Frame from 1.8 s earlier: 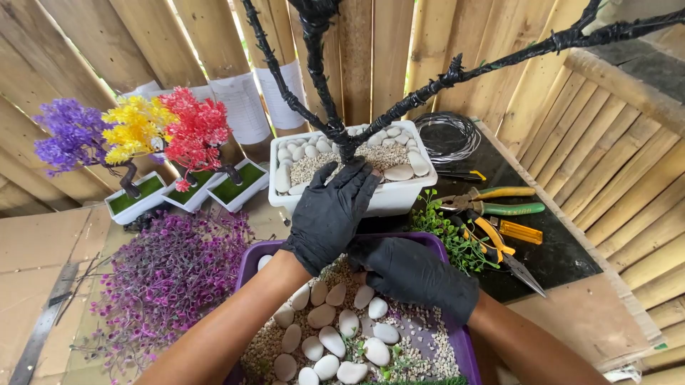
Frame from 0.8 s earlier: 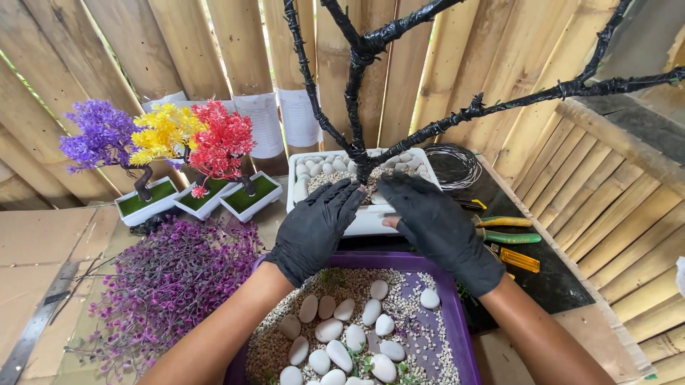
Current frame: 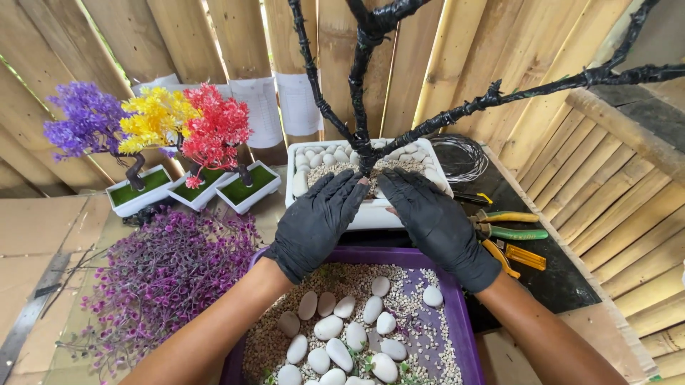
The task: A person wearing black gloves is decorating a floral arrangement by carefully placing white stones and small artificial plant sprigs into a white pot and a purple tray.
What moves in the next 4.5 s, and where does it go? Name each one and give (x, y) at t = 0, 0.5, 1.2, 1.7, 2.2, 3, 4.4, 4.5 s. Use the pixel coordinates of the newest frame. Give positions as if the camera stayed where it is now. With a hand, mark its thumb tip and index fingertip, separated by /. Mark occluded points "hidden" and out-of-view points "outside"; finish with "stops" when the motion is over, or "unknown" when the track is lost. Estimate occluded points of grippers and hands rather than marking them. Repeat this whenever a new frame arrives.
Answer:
rounded pale gray-white stone: (380, 287) (380, 287) (380, 289) (373, 236) (365, 179) stops
left hand: (367, 209)/(368, 177) (368, 209)/(367, 179) (357, 229)/(373, 193) (353, 228)/(361, 188) (354, 230)/(362, 192) (354, 234)/(362, 193) (357, 230)/(361, 188) (356, 222)/(359, 181)
right hand: (378, 210)/(376, 178) (383, 207)/(373, 183) (385, 293)/(377, 277) (395, 209)/(395, 195) (365, 172)/(374, 165) (365, 173)/(374, 163) (361, 180)/(373, 166) (363, 183)/(370, 171)

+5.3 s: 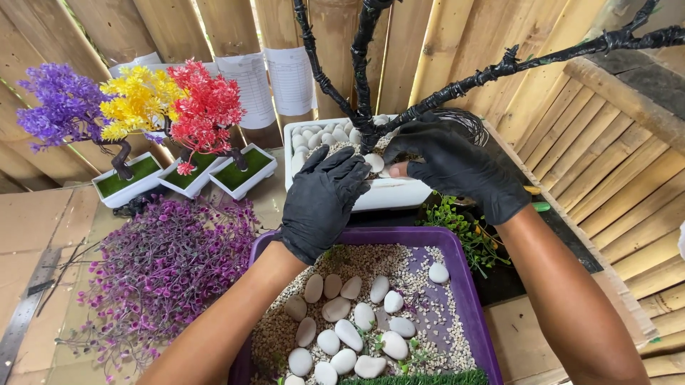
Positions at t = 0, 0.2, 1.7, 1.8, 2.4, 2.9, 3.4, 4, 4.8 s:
flat oval beige-white stone: hidden hidden hidden hidden hidden hidden (410, 144) (401, 155) (390, 168)
left hand: (366, 183)/(373, 159) (369, 186)/(373, 162) (367, 197)/(372, 157) (361, 204)/(372, 169) (359, 196)/(366, 163) (362, 198)/(366, 164) (359, 197)/(366, 163) (359, 188)/(363, 155) (364, 195)/(368, 162)
right hand: (381, 174)/(386, 157) (382, 171)/(386, 158) (378, 171)/(388, 160) (383, 167)/(389, 160) (387, 170)/(394, 166) (388, 172)/(391, 162) (400, 134)/(393, 140) (369, 168)/(381, 155) (390, 168)/(389, 150)

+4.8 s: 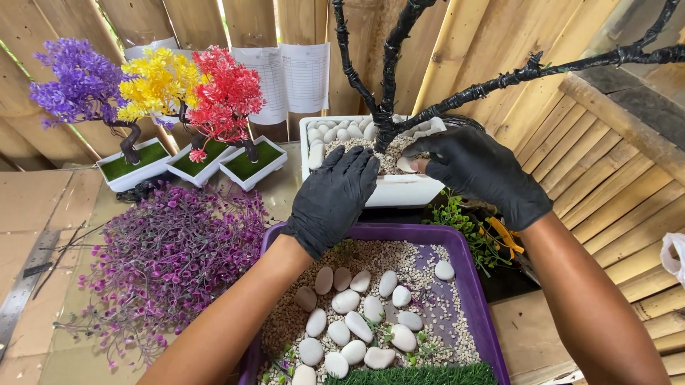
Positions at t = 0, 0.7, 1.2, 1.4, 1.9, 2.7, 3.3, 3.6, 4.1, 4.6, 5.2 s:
elongated cream-white stone: hidden (444, 159) (431, 152) (434, 149) (411, 156) (394, 158) (390, 163) stops
left hand: (375, 192)/(381, 159) (372, 188)/(382, 156) (370, 190)/(371, 141) (343, 191)/(341, 128) (352, 197)/(361, 149) (359, 209)/(369, 155) (373, 206)/(386, 157) (369, 209)/(385, 157) (370, 210)/(386, 157) (370, 202)/(379, 144) (366, 203)/(374, 160)
right hand: (408, 164)/(406, 147) (417, 168)/(412, 149) (424, 151)/(419, 137) (431, 146)/(431, 132) (413, 143)/(418, 136) (397, 139)/(409, 135) (394, 156)/(397, 144) (388, 159)/(390, 146) (382, 160)/(388, 156) (401, 167)/(401, 140) (391, 183)/(394, 164)

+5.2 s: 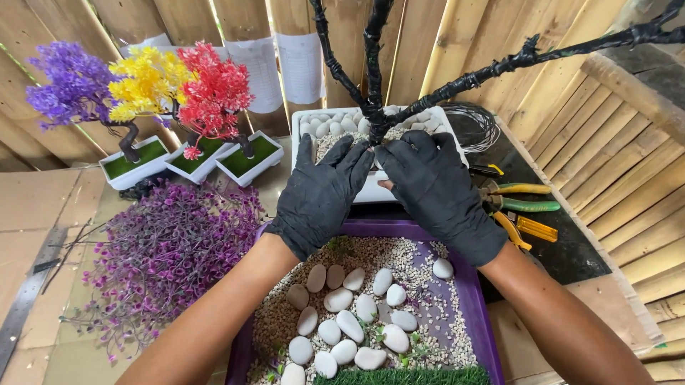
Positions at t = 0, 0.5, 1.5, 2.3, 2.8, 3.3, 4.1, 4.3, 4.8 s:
left hand: (358, 198)/(365, 154) (351, 213)/(355, 174) (359, 189)/(358, 144) (355, 192)/(370, 155) (319, 193)/(313, 132) (320, 215)/(322, 160) (285, 347)/(297, 311) (309, 316)/(317, 288) (339, 257)/(333, 253)
right hand: (380, 179)/(382, 159) (379, 177)/(374, 152) (377, 180)/(372, 153) (377, 185)/(371, 157) (458, 254)/(455, 228) (430, 284)/(430, 266) (413, 304)/(410, 280) (412, 287)/(409, 283) (403, 247)/(404, 246)

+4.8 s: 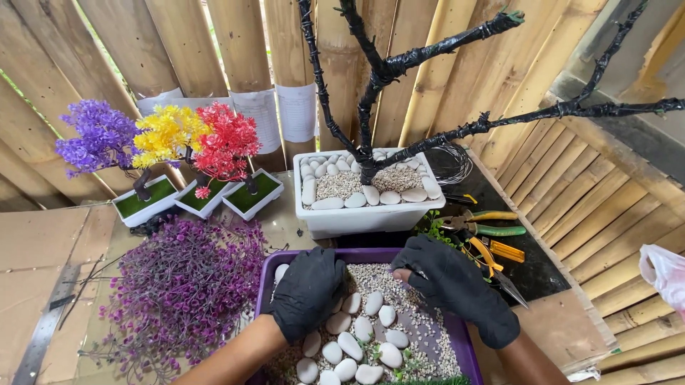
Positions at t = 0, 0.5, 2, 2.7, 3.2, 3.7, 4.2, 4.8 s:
small purple flower sprig: hidden (374, 247) (363, 271) (371, 257) (410, 164) (399, 171) stops
small green leaf sprig: hidden hidden hidden (339, 277) (340, 279) (342, 281) (343, 283) (348, 288)
left hand: (339, 281)/(334, 278) (334, 288)/(334, 281) (351, 282)/(350, 283) (347, 276)/(342, 280) (342, 286)/(337, 281) (342, 286)/(337, 284) (326, 278)/(331, 277) (342, 290)/(338, 285)
right hand: (395, 271)/(396, 270) (360, 255)/(364, 246) (357, 278)/(361, 279) (367, 263)/(367, 262) (406, 167)/(416, 167) (399, 174)/(402, 168) (414, 199)/(425, 198) (355, 284)/(364, 285)

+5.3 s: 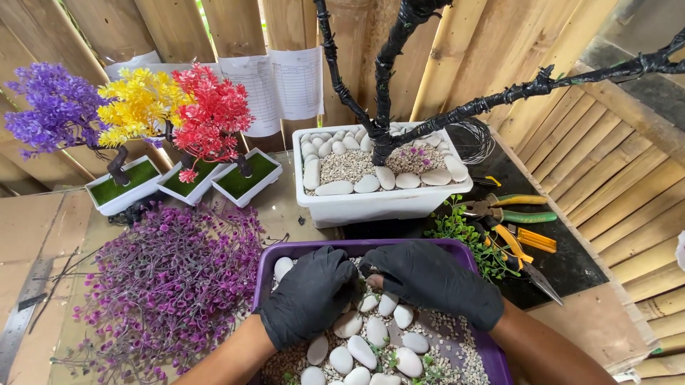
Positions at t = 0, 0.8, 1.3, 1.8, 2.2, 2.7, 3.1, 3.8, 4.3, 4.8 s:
small green leaf sprig: (359, 287) (368, 327) (372, 329) (369, 277) (363, 271) (367, 276) (364, 283) (360, 284) (299, 157) (311, 154)
left hand: (349, 289)/(344, 287) (363, 292)/(353, 286) (347, 278)/(350, 281) (362, 277)/(359, 261) (365, 280)/(361, 261) (362, 285)/(358, 267) (373, 299)/(363, 280) (359, 294)/(353, 296) (318, 169)/(319, 166) (324, 164)/(324, 163)
right hand: (371, 278)/(376, 281) (373, 276)/(386, 280) (381, 318)/(377, 319) (375, 278)/(367, 249) (373, 284)/(365, 257) (361, 290)/(363, 253) (366, 282)/(364, 269) (373, 297)/(368, 272) (378, 267)/(376, 253) (380, 265)/(378, 262)

